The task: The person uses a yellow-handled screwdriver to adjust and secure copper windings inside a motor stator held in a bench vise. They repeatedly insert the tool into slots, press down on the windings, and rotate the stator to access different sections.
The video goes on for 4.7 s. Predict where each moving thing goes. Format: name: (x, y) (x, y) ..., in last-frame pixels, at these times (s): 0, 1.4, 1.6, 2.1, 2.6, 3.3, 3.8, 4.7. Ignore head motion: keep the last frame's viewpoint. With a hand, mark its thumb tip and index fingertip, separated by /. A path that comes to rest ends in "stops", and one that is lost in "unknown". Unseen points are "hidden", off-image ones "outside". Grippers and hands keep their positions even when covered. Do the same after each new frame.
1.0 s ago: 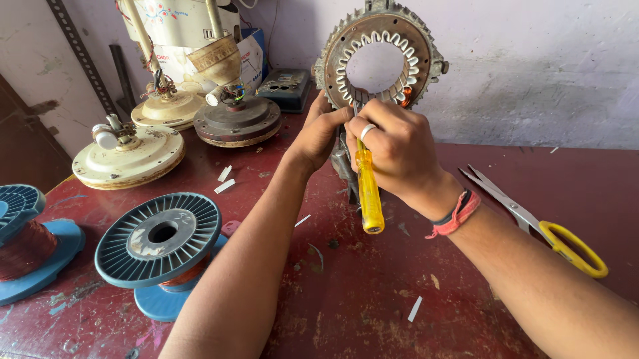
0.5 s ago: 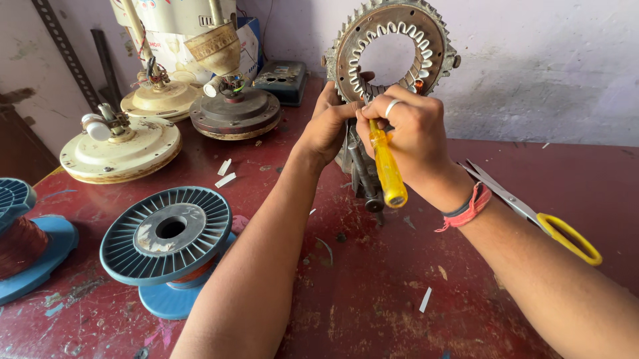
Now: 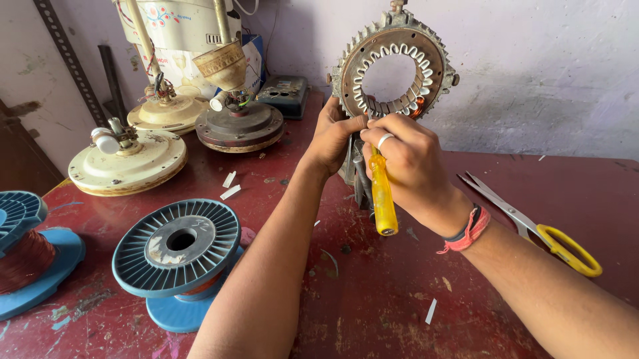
yellow-handled screwdriver: (380, 185) (415, 165) (382, 185) (391, 157) (523, 29) (455, 53) (459, 130) (458, 63)
right hand: (366, 147)/(365, 136) (383, 123)/(388, 123) (368, 138)/(375, 136) (369, 120)/(376, 119) (471, 41)/(466, 46) (403, 95)/(402, 96) (401, 123)/(405, 121) (404, 104)/(409, 104)

